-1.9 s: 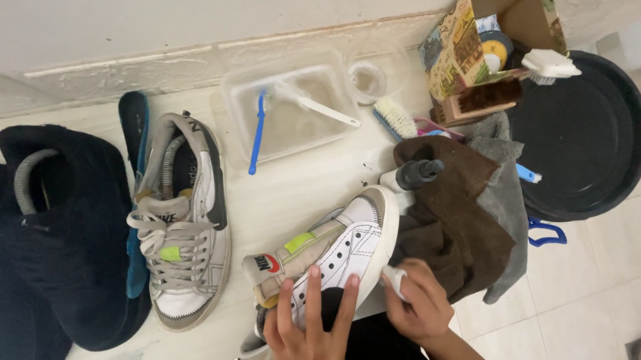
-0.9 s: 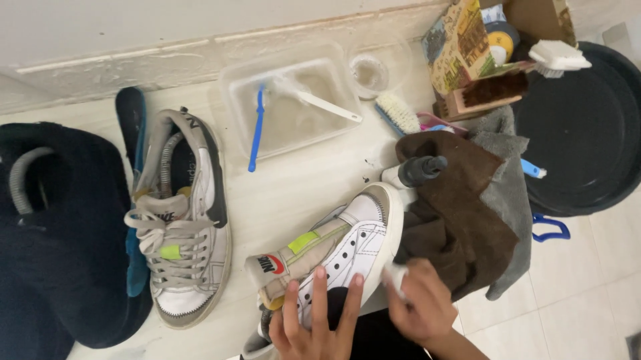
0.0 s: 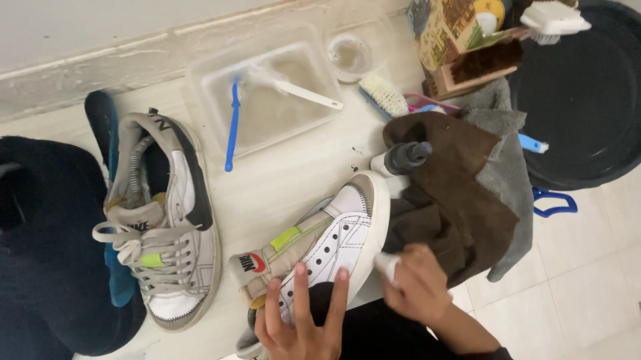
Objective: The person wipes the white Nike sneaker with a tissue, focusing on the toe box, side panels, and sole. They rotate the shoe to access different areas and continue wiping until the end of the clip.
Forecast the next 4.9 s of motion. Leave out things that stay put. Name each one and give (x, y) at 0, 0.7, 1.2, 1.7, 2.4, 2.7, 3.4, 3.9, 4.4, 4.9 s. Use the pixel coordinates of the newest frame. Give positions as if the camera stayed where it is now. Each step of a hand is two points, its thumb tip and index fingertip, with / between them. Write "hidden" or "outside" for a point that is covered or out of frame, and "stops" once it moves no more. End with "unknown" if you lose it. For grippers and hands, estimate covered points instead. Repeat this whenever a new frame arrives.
white tissue: (387, 265) (387, 263) (377, 281) (371, 288) (370, 288) (372, 284) (370, 288) (360, 303) (371, 276) (370, 285)
left hand: (330, 272)/(340, 269) (327, 272)/(341, 267) (330, 283)/(341, 266) (328, 293)/(339, 265) (326, 280)/(342, 268) (326, 281)/(342, 269) (325, 282)/(341, 268) (329, 285)/(340, 268) (324, 295)/(339, 270) (321, 296)/(330, 272)
right hand: (388, 267)/(380, 258) (386, 254)/(383, 254) (375, 281)/(384, 289) (374, 296)/(368, 281) (372, 297)/(376, 288) (382, 297)/(386, 299) (372, 297)/(370, 281) (367, 308)/(368, 297) (387, 289)/(395, 298) (378, 290)/(378, 290)

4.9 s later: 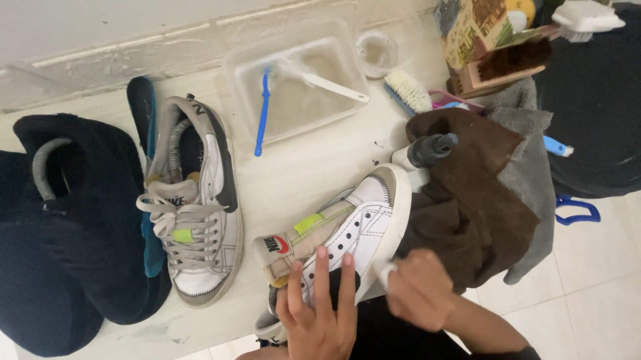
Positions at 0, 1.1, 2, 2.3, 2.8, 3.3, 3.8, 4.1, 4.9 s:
unlaced white Nike sneaker: (335, 248) (338, 252) (328, 248) (327, 250) (327, 246) (326, 247) (324, 246) (321, 243) (317, 245)
white tissue: (386, 272) (396, 251) (369, 280) (376, 266) (365, 286) (355, 301) (387, 239) (360, 285) (338, 307)
left hand: (338, 278)/(348, 255) (342, 281)/(354, 260) (326, 287)/(328, 249) (328, 291)/(328, 250) (323, 289)/(326, 248) (330, 289)/(326, 250) (325, 291)/(325, 248) (332, 294)/(317, 247) (315, 307)/(278, 270)
right hand: (394, 277)/(393, 277) (406, 248)/(399, 251) (380, 295)/(373, 279) (391, 286)/(397, 287) (373, 297)/(374, 287) (365, 318)/(357, 295) (389, 238)/(391, 241) (366, 286)/(369, 289) (344, 311)/(352, 312)

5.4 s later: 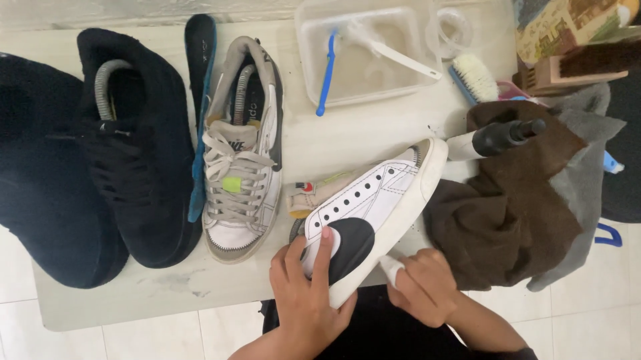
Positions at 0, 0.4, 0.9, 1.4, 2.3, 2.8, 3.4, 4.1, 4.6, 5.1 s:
white tissue: (391, 267) (382, 277) (387, 272) (376, 285) (402, 255) (388, 272) (383, 272) (376, 279) (362, 298) (374, 282)
right hand: (394, 276)/(397, 264) (389, 299)/(389, 283) (391, 283)/(397, 276) (381, 306)/(386, 289) (418, 251)/(407, 257) (396, 285)/(396, 273) (389, 277)/(392, 277) (382, 288)/(385, 284) (367, 310)/(371, 301) (383, 290)/(382, 281)

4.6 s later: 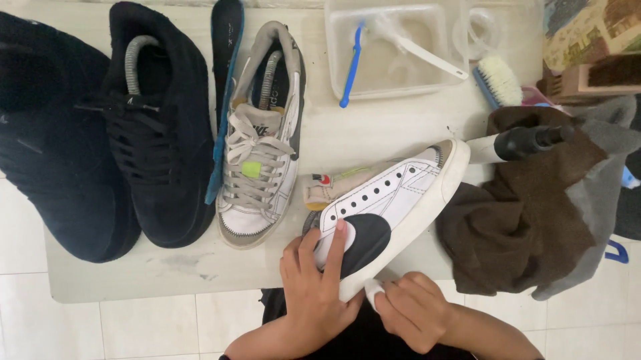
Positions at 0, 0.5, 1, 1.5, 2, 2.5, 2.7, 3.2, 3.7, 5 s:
white tissue: (374, 291) (387, 276) (373, 290) (384, 286) (384, 286) (376, 291) (391, 277) (370, 297) (390, 269) (381, 279)
left hand: (367, 274)/(341, 227) (361, 276)/(339, 226) (370, 275)/(339, 228) (358, 277)/(339, 225) (361, 274)/(339, 223) (364, 274)/(339, 225) (363, 272)/(340, 224) (362, 274)/(340, 225) (374, 290)/(330, 231) (357, 279)/(320, 235)
right hand: (378, 303)/(382, 294) (396, 284)/(395, 276) (376, 316)/(377, 292) (383, 297)/(399, 299) (384, 289)/(383, 275) (373, 293)/(383, 294) (386, 274)/(396, 276) (372, 302)/(378, 299) (396, 270)/(396, 271) (394, 282)/(390, 283)

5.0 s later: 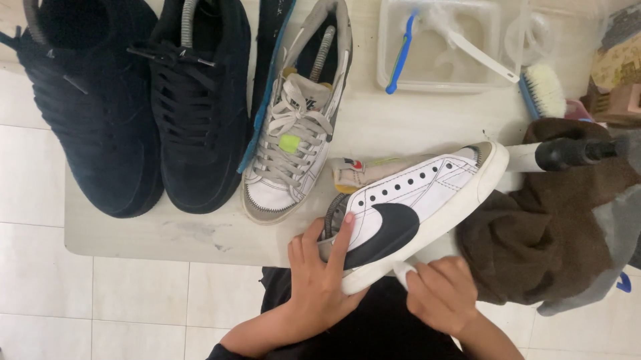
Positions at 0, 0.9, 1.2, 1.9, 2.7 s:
white tissue: (404, 271) (401, 271) (408, 269) (401, 272) (393, 281)
right hand: (417, 275)/(411, 276) (416, 267)/(409, 271) (427, 267)/(416, 271) (409, 272)/(407, 275) (401, 277)/(396, 282)

